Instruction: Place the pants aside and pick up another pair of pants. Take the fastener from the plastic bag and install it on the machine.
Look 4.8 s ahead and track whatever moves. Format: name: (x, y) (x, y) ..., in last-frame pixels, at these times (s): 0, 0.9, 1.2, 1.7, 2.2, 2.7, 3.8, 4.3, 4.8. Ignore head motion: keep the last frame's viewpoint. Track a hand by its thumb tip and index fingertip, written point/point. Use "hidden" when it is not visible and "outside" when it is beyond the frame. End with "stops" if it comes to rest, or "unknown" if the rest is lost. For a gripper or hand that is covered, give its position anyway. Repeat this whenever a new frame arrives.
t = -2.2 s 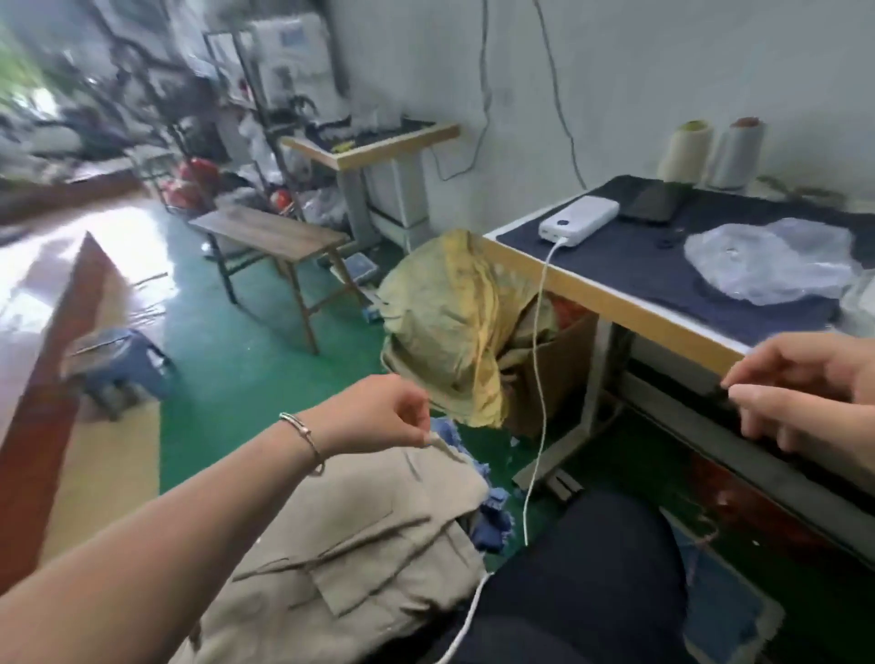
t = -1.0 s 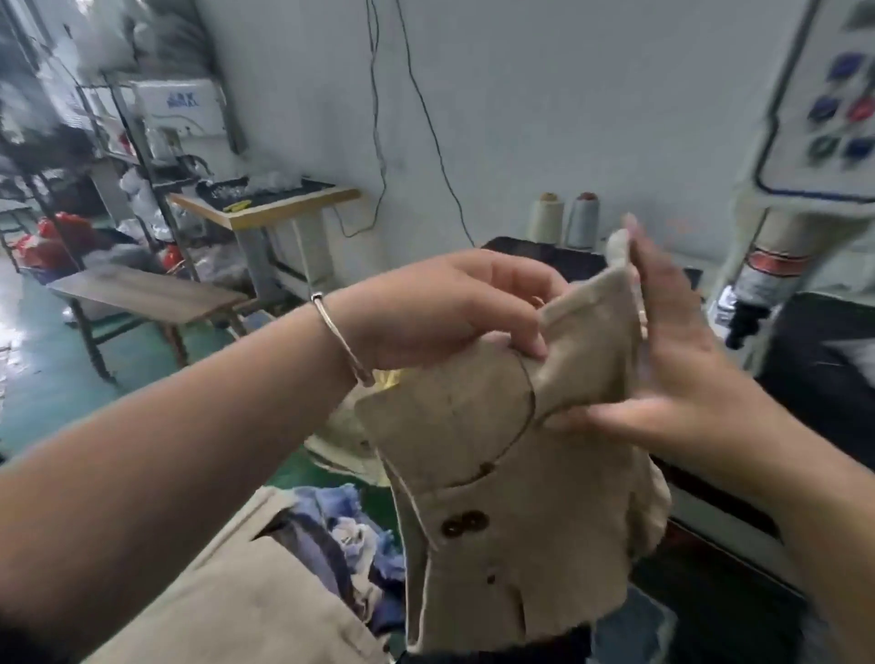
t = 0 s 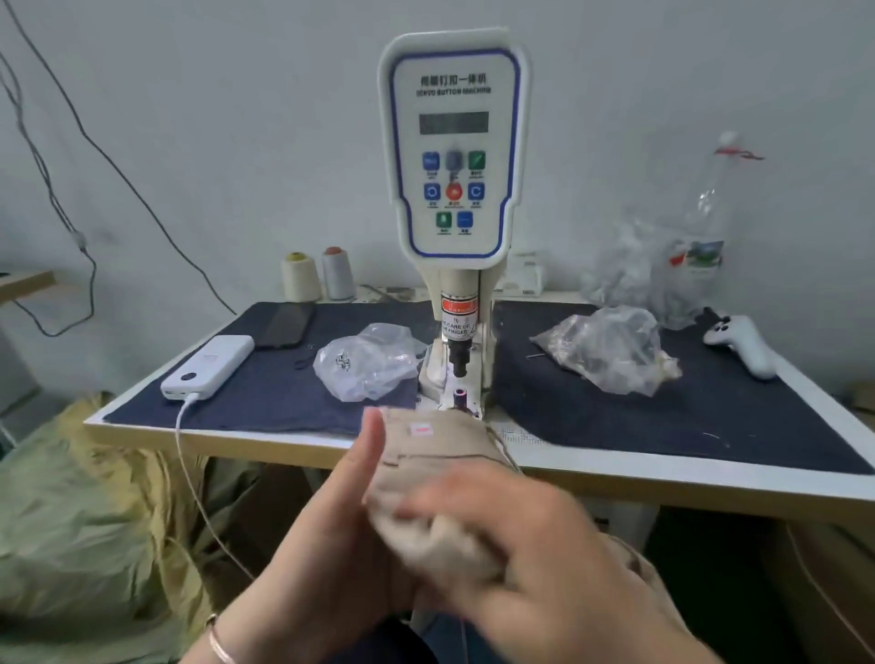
beige short pants: (458, 507) (446, 546) (487, 548) (481, 515) (470, 480) (450, 484) (366, 478) stops
small metal rivet cap: hidden hidden hidden hidden hidden hidden hidden (654, 351) (474, 384)
left hand: (405, 401)/(507, 485) (412, 432)/(457, 405) (450, 484)/(443, 394) (451, 517)/(477, 480) (466, 515)/(487, 456) (443, 492)/(464, 442) (322, 395)/(335, 406) (312, 401)/(330, 404) (312, 402)/(329, 404)
right hand: (402, 545)/(386, 505) (514, 610)/(479, 414) (527, 579)/(499, 497) (547, 470)/(525, 452) (638, 362)/(615, 357) (587, 362)/(594, 359) (588, 371)/(587, 377) (627, 336)/(629, 336) (470, 388)/(468, 390)

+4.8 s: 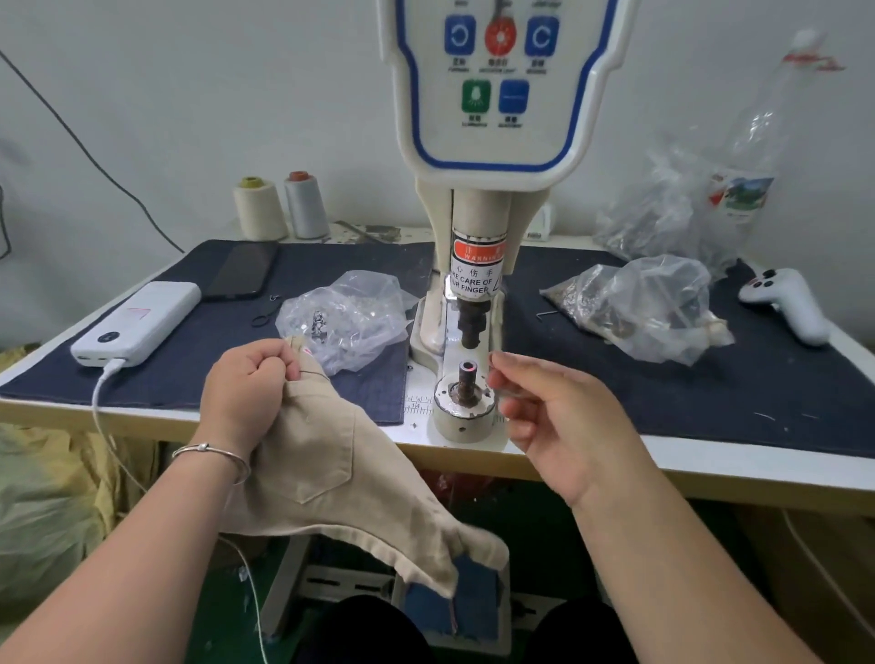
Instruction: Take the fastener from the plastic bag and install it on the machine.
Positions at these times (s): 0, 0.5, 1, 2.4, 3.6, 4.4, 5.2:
beige short pants: (342, 476) (342, 478) (342, 478) (344, 477) (315, 478) stops
small metal rivet cap: (492, 359) (475, 358) (471, 351) (471, 347) hidden hidden hidden
left hand: (274, 373)/(297, 375) (274, 375)/(297, 375) (274, 376)/(297, 376) (274, 375)/(297, 377) (254, 364)/(271, 376) stops
right hand: (486, 364)/(483, 367) (469, 363)/(468, 365) (468, 354)/(467, 361) (499, 357)/(465, 344) (332, 325)/(323, 318) (339, 320)/(335, 319) (349, 319)/(335, 316)

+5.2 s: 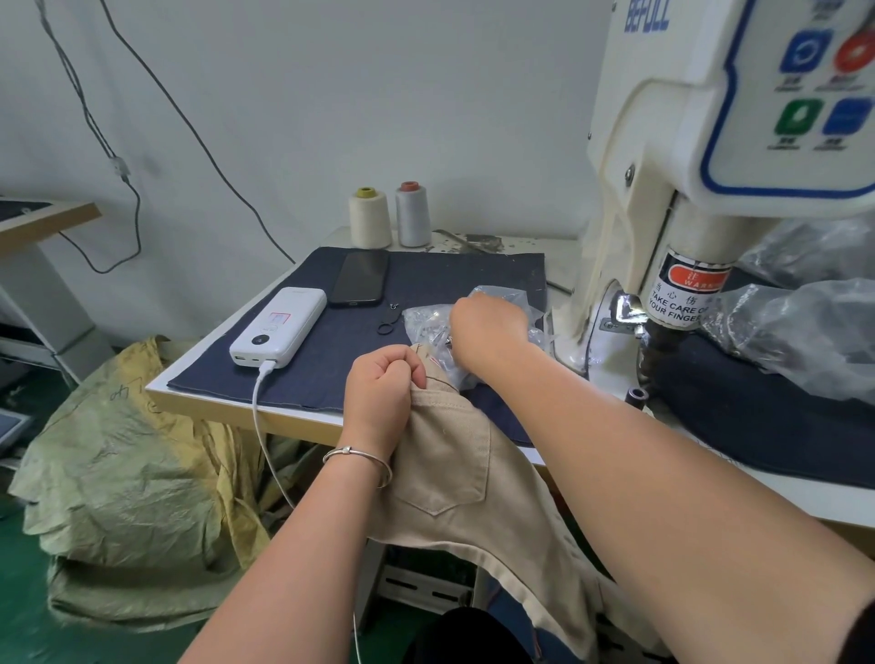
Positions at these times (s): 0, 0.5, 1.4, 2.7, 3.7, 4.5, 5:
small silver fastener tack: hidden hidden hidden hidden hidden (789, 441) (792, 416)
right hand: (477, 332)/(465, 329) (475, 332)/(463, 326) (464, 332)/(454, 331) (462, 336)/(448, 342) (449, 319)/(449, 318) (776, 448)/(782, 450) (802, 418)/(797, 422)

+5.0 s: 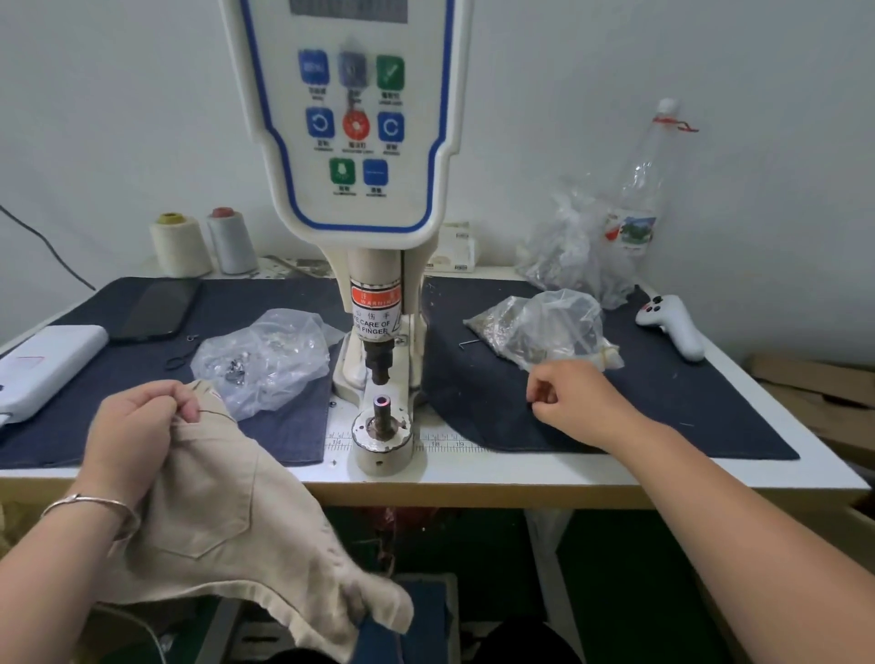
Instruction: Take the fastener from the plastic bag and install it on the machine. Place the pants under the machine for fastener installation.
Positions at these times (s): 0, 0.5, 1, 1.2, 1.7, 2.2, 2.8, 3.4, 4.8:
beige short pants: (239, 534) (240, 526) (248, 523) (247, 522) (247, 519) (250, 520) (246, 525) (250, 526) outside
small silver fastener tack: (529, 403) (536, 404) (534, 405) (535, 403) (416, 382) (381, 397) (376, 393) (379, 400) hidden
left hand: (175, 414)/(204, 412) (172, 415)/(198, 417) (176, 416)/(205, 418) (176, 414)/(203, 419) (176, 415)/(196, 423) (175, 415)/(202, 420) (174, 416)/(197, 424) (174, 416)/(196, 424) (224, 646)/(335, 544)
right hand: (537, 403)/(531, 407) (548, 405)/(544, 395) (533, 403)/(535, 403) (535, 403)/(536, 404) (422, 383)/(417, 380) (385, 391)/(383, 397) (375, 391)/(381, 393) (425, 385)/(414, 381) unknown

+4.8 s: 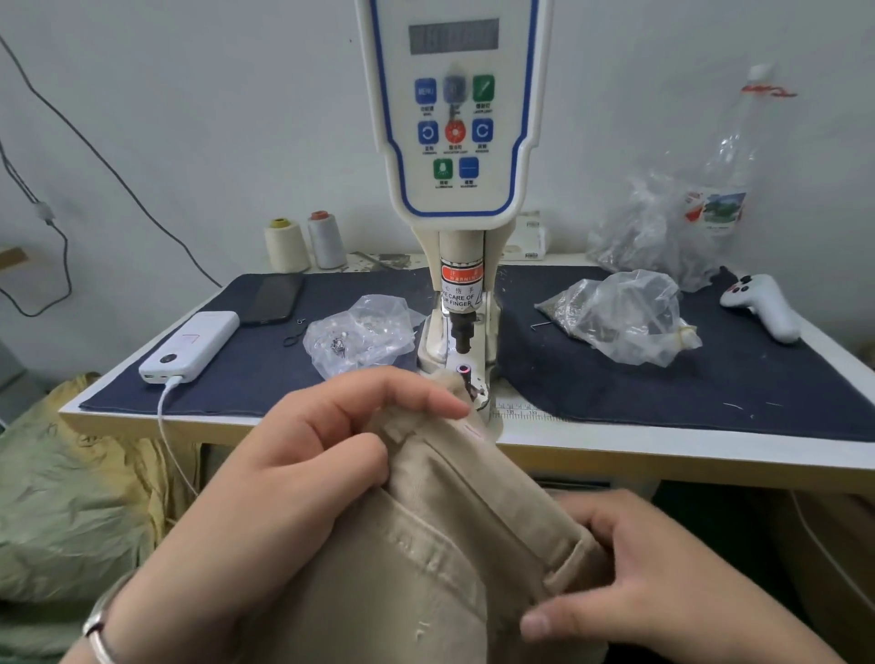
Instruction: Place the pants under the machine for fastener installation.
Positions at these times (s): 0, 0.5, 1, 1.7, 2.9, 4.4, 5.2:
beige short pants: (431, 555) (577, 598) (557, 547) (498, 540) (499, 452) (471, 460) (472, 459)
left hand: (390, 475)/(450, 433) outside/(524, 591) (448, 496)/(481, 465) (434, 477)/(460, 459) (438, 339)/(431, 367) (427, 365)/(421, 391) (421, 358)/(390, 387)

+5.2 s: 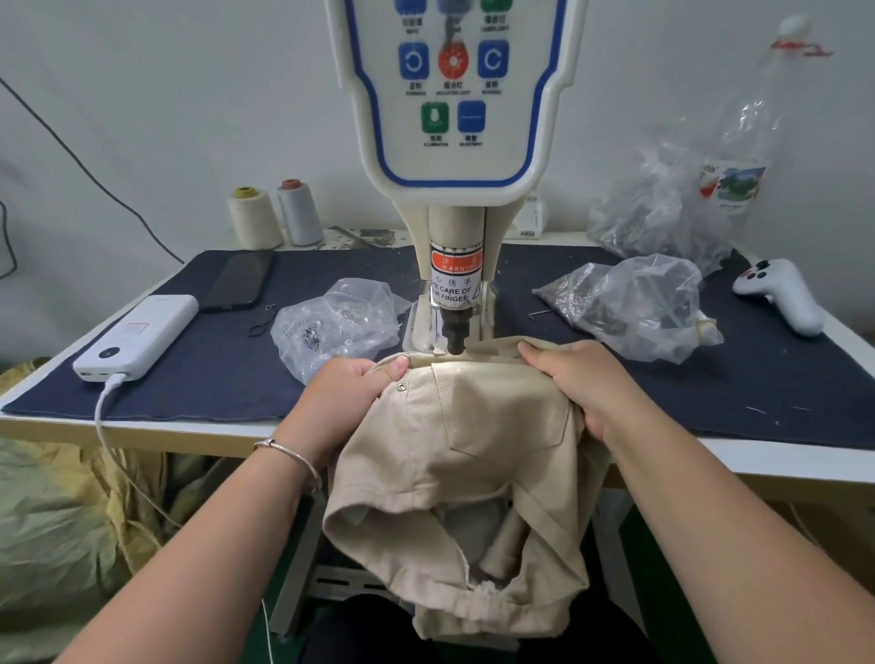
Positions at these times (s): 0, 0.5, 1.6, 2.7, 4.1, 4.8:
beige short pants: (465, 472) (483, 478) (478, 488) (482, 489) (473, 552) (493, 565)
small metal rivet cap: hidden hidden hidden hidden (439, 497) (435, 535)
left hand: (407, 355)/(370, 391) (415, 348)/(400, 392) (409, 369)/(385, 414) (404, 371)/(391, 410) (361, 422)/(360, 472) (382, 457)/(367, 504)
right hand: (512, 345)/(518, 364) (517, 357)/(527, 377) (521, 378)/(544, 385) (532, 378)/(547, 379) (550, 444)/(512, 438) (580, 443)/(535, 437)

